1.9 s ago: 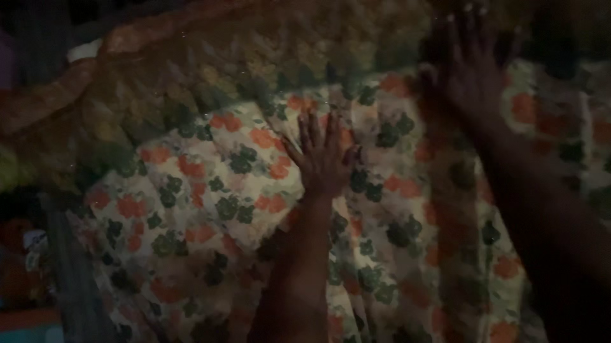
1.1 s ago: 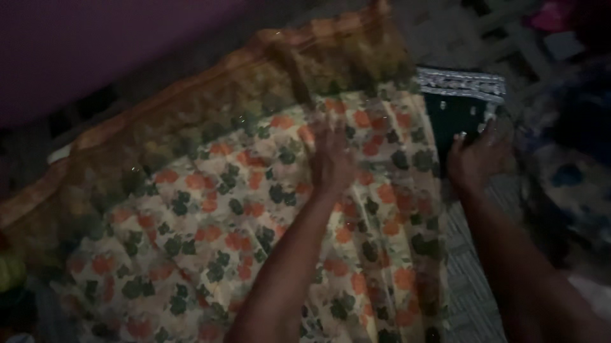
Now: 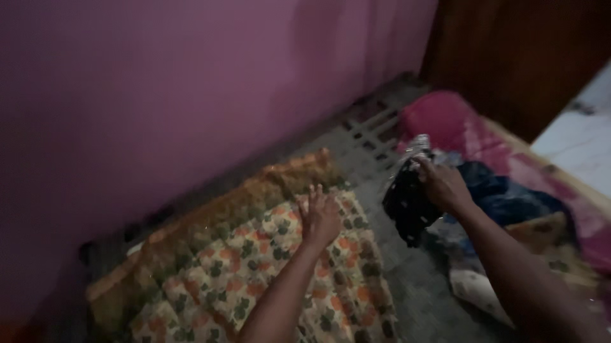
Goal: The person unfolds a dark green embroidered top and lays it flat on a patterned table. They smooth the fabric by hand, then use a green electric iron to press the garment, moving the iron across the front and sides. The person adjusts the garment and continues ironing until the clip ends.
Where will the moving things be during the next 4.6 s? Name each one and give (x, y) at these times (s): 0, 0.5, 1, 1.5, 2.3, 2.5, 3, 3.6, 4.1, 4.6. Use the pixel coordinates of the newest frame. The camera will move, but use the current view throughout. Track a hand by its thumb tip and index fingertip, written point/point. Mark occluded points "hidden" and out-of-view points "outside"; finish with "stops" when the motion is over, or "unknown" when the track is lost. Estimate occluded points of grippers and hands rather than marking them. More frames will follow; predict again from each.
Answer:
dark green embroidered top: (411, 195) (414, 335) outside outside outside outside outside outside outside outside
left hand: (342, 217)/(332, 195) (385, 253)/(371, 200) outside/(536, 340) outside outside outside unknown
right hand: (427, 176)/(417, 158) (431, 230)/(408, 189) outside outside outside outside unknown

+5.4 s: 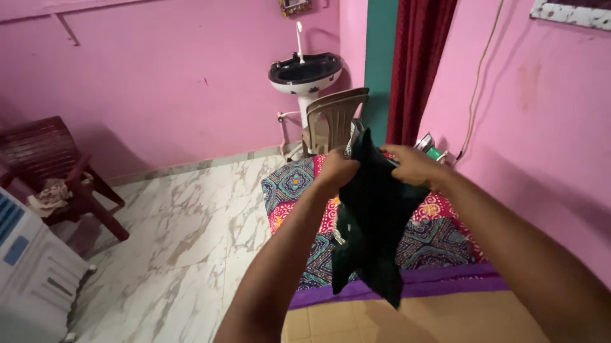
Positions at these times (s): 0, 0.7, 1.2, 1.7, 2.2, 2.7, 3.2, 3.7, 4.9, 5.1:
dark green embroidered top: (372, 217) (368, 138) (356, 224) (358, 232) stops
red and blue patterned tablecloth: (382, 233) (382, 233) (382, 233) (371, 229) (371, 231) (369, 234) (369, 229) (364, 225) stops
left hand: (357, 165)/(357, 157) (324, 127)/(331, 120) (332, 312)/(328, 285) (331, 304)/(328, 281) (328, 288)/(325, 282) (331, 291)/(329, 290) (332, 292)/(331, 295) (333, 295)/(332, 296) (339, 299)/(337, 299) (340, 301)/(337, 299)
right hand: (399, 176)/(379, 156) (422, 123)/(404, 118) (411, 298)/(396, 264) (413, 291)/(397, 265) (404, 277)/(401, 273) (406, 277)/(402, 272) (409, 277)/(403, 272) (409, 276)/(404, 270) (410, 287)/(409, 285) (414, 293)/(409, 287)

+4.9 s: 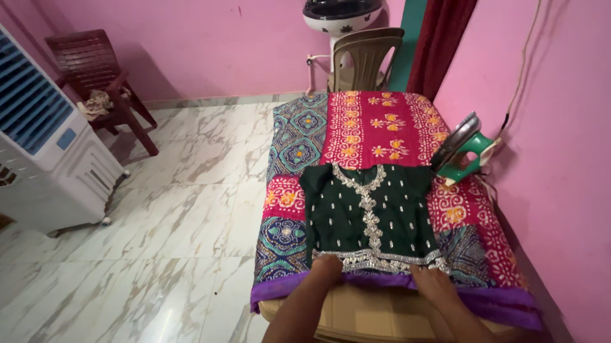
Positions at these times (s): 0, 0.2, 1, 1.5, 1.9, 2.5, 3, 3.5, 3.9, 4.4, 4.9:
dark green embroidered top: (371, 218) (371, 218) (371, 218) (373, 203) (370, 200) (359, 185) (359, 185) (359, 185) (359, 185) (359, 197) (356, 192)
left hand: (337, 269)/(336, 268) (338, 270)/(336, 267) (333, 202)/(329, 204) (317, 178)/(313, 169) (306, 162)/(306, 161) (343, 179)/(335, 167) (342, 188)/(330, 173) (340, 190)/(330, 175) (316, 173)/(311, 168) (294, 164)/(297, 161) (294, 155)/(294, 148)
right hand: (418, 273)/(417, 270) (421, 280)/(417, 272) (395, 208)/(398, 208) (400, 178)/(398, 166) (398, 167)/(398, 162) (368, 181)/(372, 166) (374, 188)/(384, 174) (343, 185)/(343, 172) stops

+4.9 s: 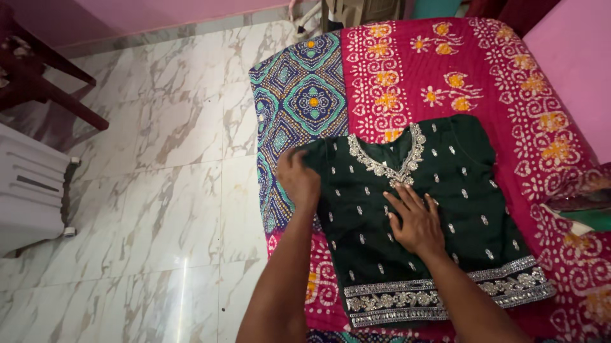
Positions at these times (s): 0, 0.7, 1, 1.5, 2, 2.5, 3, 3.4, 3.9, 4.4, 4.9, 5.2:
dark green embroidered top: (415, 217) (413, 216) (413, 216) (413, 216) (416, 218) (417, 216) (431, 213) stops
left hand: (303, 167)/(303, 155) (321, 169)/(305, 152) (392, 181)/(386, 160) (415, 185)/(412, 165) (417, 189)/(413, 169) (417, 189)/(413, 168) (416, 190)/(413, 170) (416, 190)/(413, 169) (416, 197)/(410, 172) (401, 264)/(373, 236) (391, 235)/(385, 230) (488, 227)/(481, 201)
right hand: (392, 216)/(387, 192) (391, 215)/(386, 192) (393, 212)/(394, 185) (436, 189)/(432, 180) (439, 158)/(443, 151) (467, 138)/(459, 139) (436, 163)/(451, 137) (438, 167)/(457, 139) (434, 202)/(444, 172) (450, 251)/(460, 220) (496, 230)/(500, 230) outside

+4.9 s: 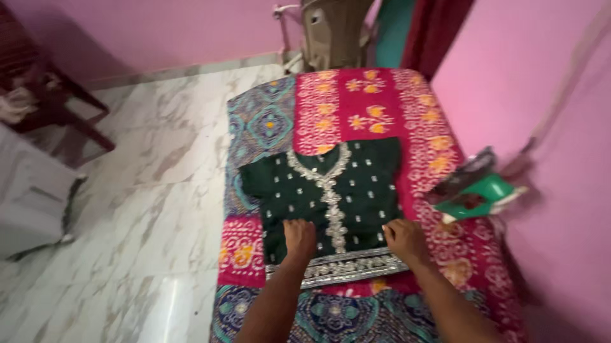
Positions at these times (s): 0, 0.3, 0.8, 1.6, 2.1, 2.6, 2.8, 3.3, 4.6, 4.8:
green electric iron: (475, 189) (475, 189) (490, 192) (393, 202) (301, 237) (288, 237) (286, 221) (283, 234) (276, 231) (272, 221)
left hand: (311, 233)/(308, 230) (382, 227)/(379, 206) (394, 246)/(393, 216) (290, 242)/(271, 234) (276, 281)/(264, 287) (278, 286)/(267, 287) (277, 288)/(265, 289) (273, 284)/(265, 288) stops
right hand: (384, 228)/(389, 228) (471, 221)/(481, 230) (482, 201)/(496, 198) (391, 195)/(411, 193) (299, 234)/(313, 221) (287, 231)/(306, 215) (284, 213)/(308, 204) (281, 228)/(301, 217) (270, 225)/(292, 210) (268, 215)/(292, 201)

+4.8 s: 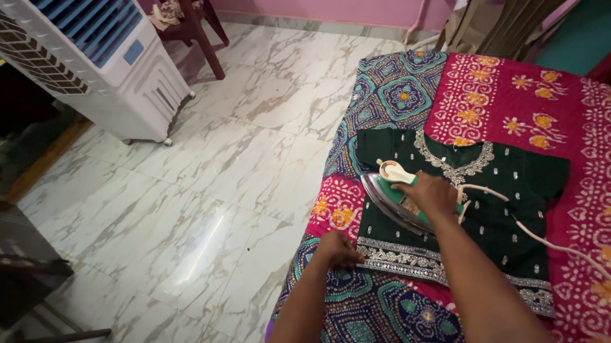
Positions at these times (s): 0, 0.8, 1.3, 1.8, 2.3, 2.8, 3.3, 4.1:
green electric iron: (406, 198) (406, 224) (409, 201) (409, 224) (415, 250) (416, 245) (437, 272) (457, 296)
left hand: (362, 259)/(351, 258) (352, 225)/(348, 230) (358, 241)/(349, 201) (356, 245)/(343, 202) (350, 230)/(350, 203) (353, 251)/(347, 209) (361, 253)/(351, 212) (360, 253)/(348, 209)
right hand: (391, 190)/(419, 186) (392, 219)/(416, 214) (393, 188)/(420, 187) (397, 219)/(419, 216) (403, 245)/(424, 237) (402, 238)/(421, 232) (422, 268)/(442, 258) (441, 283)/(459, 277)

